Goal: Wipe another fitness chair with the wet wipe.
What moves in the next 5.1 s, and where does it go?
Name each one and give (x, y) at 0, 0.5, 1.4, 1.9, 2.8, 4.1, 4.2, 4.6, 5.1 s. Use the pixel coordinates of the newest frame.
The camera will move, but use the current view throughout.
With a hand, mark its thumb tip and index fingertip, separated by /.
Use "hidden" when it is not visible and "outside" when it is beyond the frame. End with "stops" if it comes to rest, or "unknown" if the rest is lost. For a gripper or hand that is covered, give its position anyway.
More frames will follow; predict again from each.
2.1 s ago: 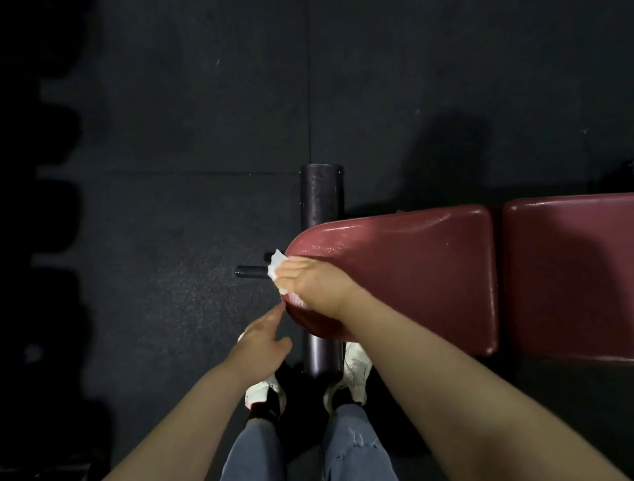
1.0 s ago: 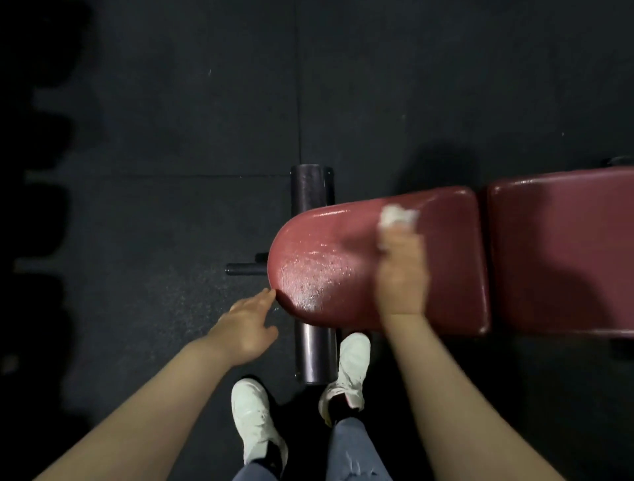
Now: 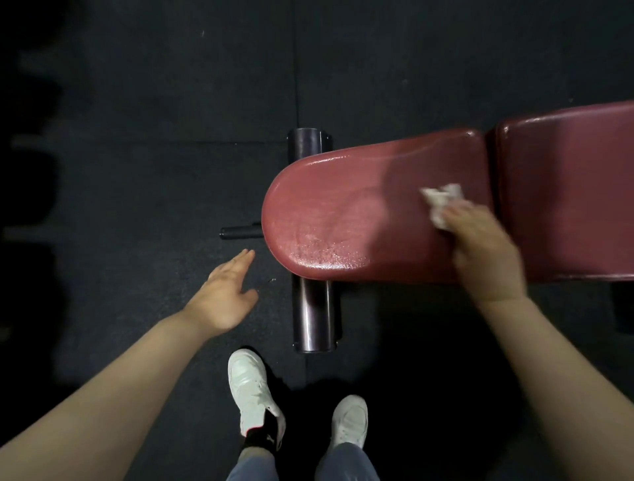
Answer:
white wet wipe: (442, 202) (315, 227) (476, 223) (477, 241) (445, 238) (452, 332) (444, 331) (434, 272) (463, 227)
left hand: (252, 289)/(250, 248) (243, 245)/(260, 198) (259, 246)/(267, 194) (262, 246)/(267, 194) (271, 253)/(268, 197) (334, 300)/(339, 266) (381, 308)/(381, 283) (408, 295)/(424, 294) (450, 216)/(454, 206)
right hand: (463, 232)/(443, 211) (331, 245)/(308, 230) (481, 257)/(467, 233) (513, 286)/(480, 247) (436, 273)/(416, 253) (459, 324)/(458, 309) (458, 308)/(468, 312) (458, 253)/(451, 248) (483, 239)/(494, 229)

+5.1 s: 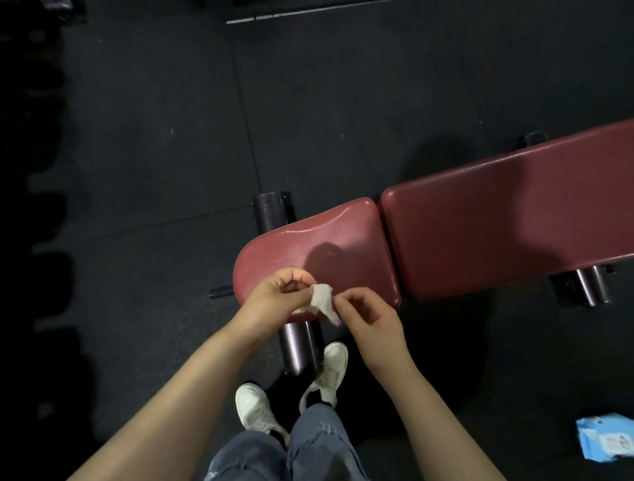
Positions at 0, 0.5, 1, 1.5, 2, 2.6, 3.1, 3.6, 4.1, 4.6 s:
white wet wipe: (322, 300) (375, 261) (345, 221) (375, 268) (368, 264) (351, 256) (320, 204) (301, 264) (296, 281) (298, 238)
left hand: (316, 294)/(317, 288) (299, 278)/(306, 265) (292, 296)/(291, 259) (294, 298)/(291, 265) (297, 301)/(293, 265) (297, 302)/(293, 266) (295, 304)/(294, 268) (283, 301)/(287, 269) (267, 307)/(266, 275) (264, 310)/(264, 274)
right hand: (335, 304)/(334, 301) (372, 266)/(376, 265) (369, 235)/(358, 226) (374, 274)/(373, 273) (381, 274)/(380, 274) (363, 271)/(361, 271) (340, 216)/(336, 211) (314, 264)/(309, 243) (316, 294)/(303, 283) (316, 250)/(310, 242)

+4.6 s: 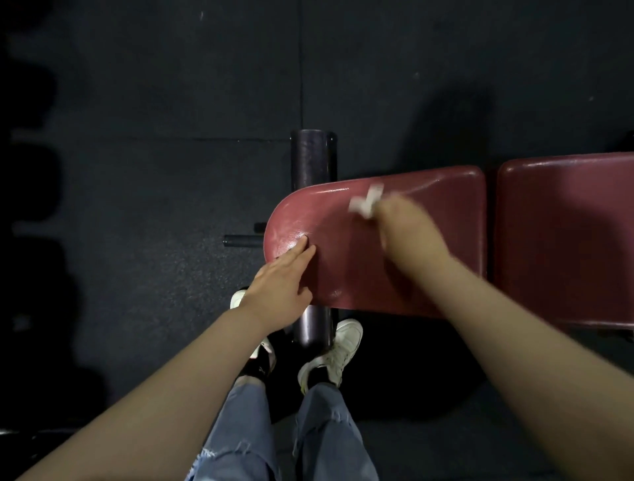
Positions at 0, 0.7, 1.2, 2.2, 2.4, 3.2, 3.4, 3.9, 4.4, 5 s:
white wet wipe: (367, 202) (338, 300) (312, 309) (287, 308) (284, 189) (253, 264) (280, 280) (426, 338) outside hidden
left hand: (306, 288)/(312, 241) (286, 290)/(280, 244) (268, 297)/(263, 249) (266, 304)/(262, 261) (263, 312)/(265, 264) (244, 311)/(235, 271) (232, 312)/(229, 267) (287, 310)/(297, 227) outside unknown
right hand: (388, 224)/(382, 211) (361, 308)/(349, 302) (335, 315)/(328, 315) (298, 303)/(297, 303) (294, 190)/(295, 190) (263, 268)/(270, 270) (285, 296)/(280, 294) (473, 356)/(459, 340) unknown

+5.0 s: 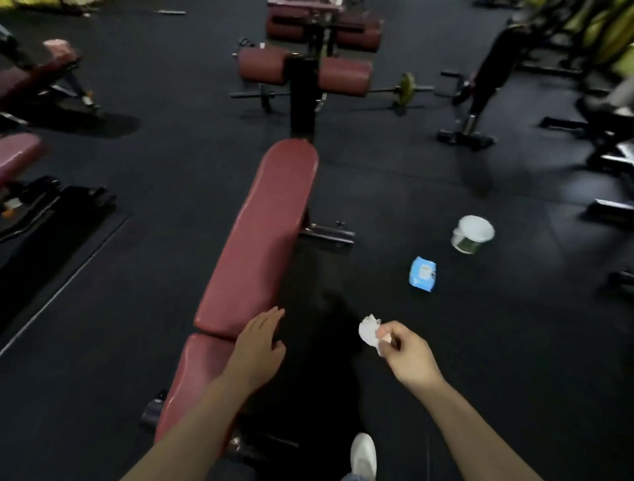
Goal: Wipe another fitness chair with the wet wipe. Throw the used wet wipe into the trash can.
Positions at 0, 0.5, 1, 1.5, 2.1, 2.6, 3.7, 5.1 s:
white wet wipe: (371, 332) (544, 332) (579, 284) (569, 217) (529, 178) (491, 181) hidden hidden
blue wet wipe package: (423, 274) (423, 274) (423, 274) (423, 274) (423, 274) (423, 274) (417, 271) (552, 170)
left hand: (277, 344)/(279, 311) (454, 312)/(454, 284) (499, 248)/(501, 229) (508, 189)/(504, 182) (499, 170)/(491, 167) (472, 186)/(464, 184) (415, 265)/(411, 265) (564, 165)/(544, 165)
right hand: (384, 344)/(379, 344) (565, 348)/(569, 343) (595, 291)/(599, 287) (585, 217)/(583, 213) (540, 172)/(536, 172) (502, 194)/(498, 193) (422, 265)/(424, 268) (562, 165)/(564, 165)

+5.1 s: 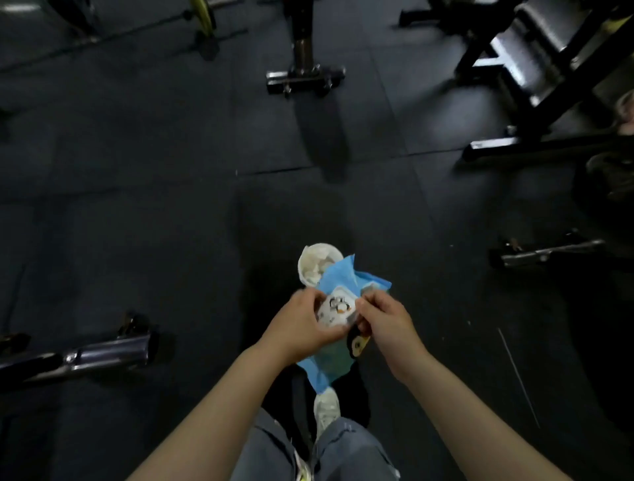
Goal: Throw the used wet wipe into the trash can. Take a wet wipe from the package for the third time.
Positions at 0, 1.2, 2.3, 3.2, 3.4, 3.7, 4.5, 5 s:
blue wet wipe package: (340, 322) outside outside outside outside outside outside outside
left hand: (353, 328)/(328, 301) outside/(584, 426) outside outside outside outside outside outside
right hand: (358, 304)/(358, 315) outside outside outside outside outside outside outside

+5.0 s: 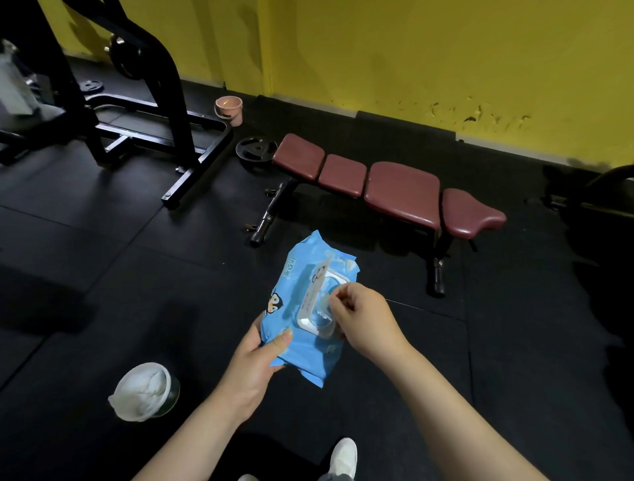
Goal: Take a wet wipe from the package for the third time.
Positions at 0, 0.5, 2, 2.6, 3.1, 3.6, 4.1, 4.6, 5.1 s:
blue wet wipe package: (309, 308) (312, 308) (310, 336) (298, 342) (281, 331) (290, 325) (307, 334) (309, 341) (248, 356)
white wet wipe: hidden hidden hidden (324, 289) (367, 309) (352, 372) (356, 378) (360, 379) (334, 337)
left hand: (294, 336)/(291, 308) (297, 338)/(292, 309) (310, 326)/(305, 315) (294, 311)/(293, 317) (262, 305)/(264, 304) (273, 296)/(276, 294) (308, 322)/(297, 305) (315, 332)/(297, 314) (237, 351)/(201, 327)
right hand: (330, 295)/(331, 308) (331, 302)/(334, 309) (312, 316)/(320, 328) (361, 277)/(361, 289) (386, 288)/(382, 289) (292, 332)/(321, 294) (319, 302)/(329, 312) (323, 328)/(329, 324) (331, 320)/(326, 304)

